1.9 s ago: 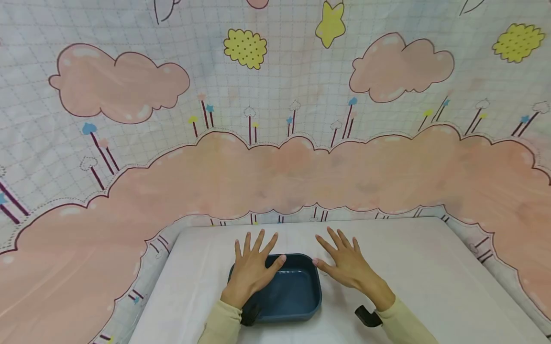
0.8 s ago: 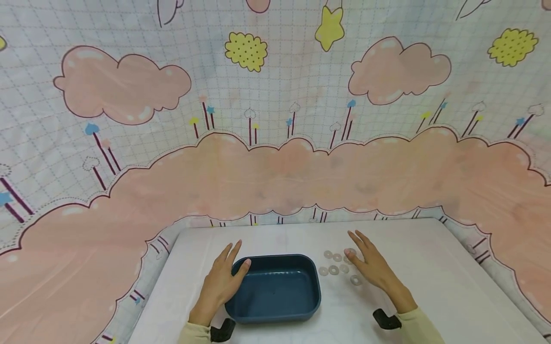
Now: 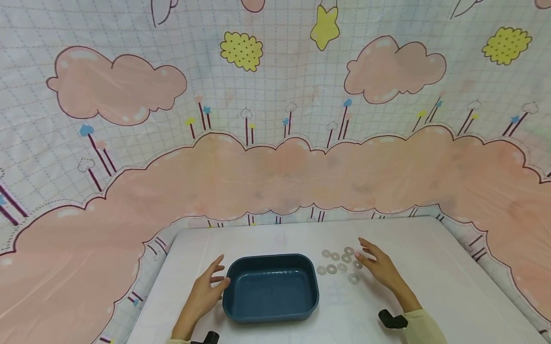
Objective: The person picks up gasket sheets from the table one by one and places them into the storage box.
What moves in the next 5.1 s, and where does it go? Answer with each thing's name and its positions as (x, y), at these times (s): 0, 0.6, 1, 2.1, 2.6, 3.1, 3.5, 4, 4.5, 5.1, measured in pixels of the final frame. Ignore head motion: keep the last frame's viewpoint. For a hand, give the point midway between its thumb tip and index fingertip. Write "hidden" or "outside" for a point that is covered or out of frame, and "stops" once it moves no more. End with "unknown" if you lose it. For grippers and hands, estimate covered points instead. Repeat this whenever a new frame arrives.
round metal gasket: (357, 265) (357, 265) (357, 265) (357, 265) (358, 266) (352, 261) (344, 255) (328, 251) (305, 252) (278, 257)
left hand: (222, 266) (221, 274) stops
right hand: (352, 246) (353, 253) (354, 260) (353, 265) (353, 264) (348, 259) (339, 251) (324, 246) (300, 248) (273, 254)

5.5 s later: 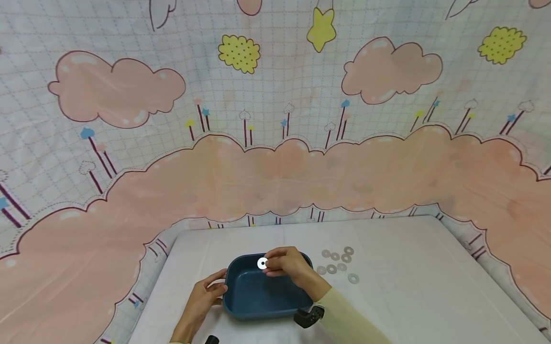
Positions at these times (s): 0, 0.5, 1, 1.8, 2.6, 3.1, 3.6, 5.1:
round metal gasket: (263, 263) (250, 274) (247, 278) (249, 283) stops
right hand: (259, 260) (246, 271) (243, 276) (247, 279) (256, 265) (271, 263) (299, 251) (346, 237)

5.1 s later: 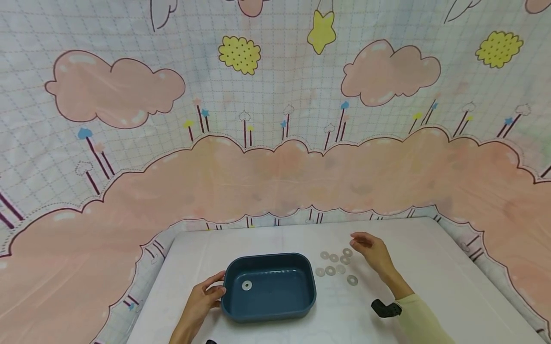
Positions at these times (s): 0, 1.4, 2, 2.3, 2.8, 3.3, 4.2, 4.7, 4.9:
round metal gasket: (347, 252) (347, 252) (347, 253) (349, 252) (350, 252) (353, 249) (341, 252) (333, 252) (328, 252)
right hand: (345, 238) (343, 251) (342, 253) (343, 253) (347, 251) (348, 246) (338, 247) (330, 248) (326, 248)

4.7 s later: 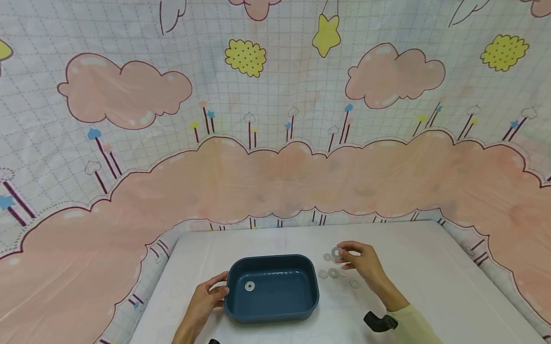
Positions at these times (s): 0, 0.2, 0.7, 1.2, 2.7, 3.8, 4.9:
round metal gasket: (337, 252) (332, 252) (315, 251) (297, 254) (262, 270) (263, 282) (263, 283)
right hand: (333, 249) (329, 249) (311, 248) (294, 249) (259, 266) (259, 280) (265, 272)

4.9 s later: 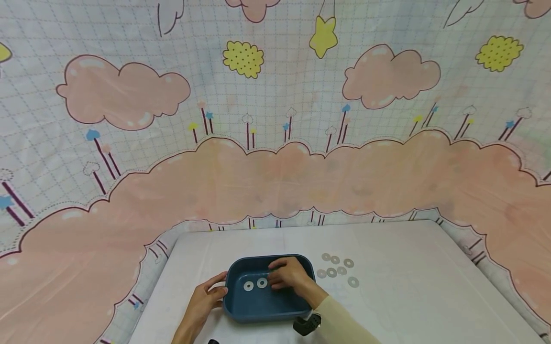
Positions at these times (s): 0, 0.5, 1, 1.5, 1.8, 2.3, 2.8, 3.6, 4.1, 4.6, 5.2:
right hand: (263, 272) (274, 262) (295, 254) (316, 251) (328, 251) (341, 250) (345, 248) (346, 257) (344, 261) stops

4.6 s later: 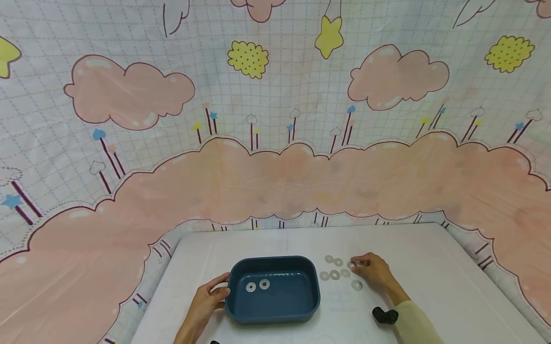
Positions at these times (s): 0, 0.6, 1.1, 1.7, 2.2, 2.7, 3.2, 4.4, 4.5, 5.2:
round metal gasket: (352, 265) (354, 265) (354, 265) (352, 265) (346, 261) (341, 258) (328, 257) (291, 263) (288, 265) (271, 273)
right hand: (347, 265) (347, 265) (350, 264) (347, 263) (342, 258) (336, 254) (324, 251) (288, 259) (285, 261) (267, 269)

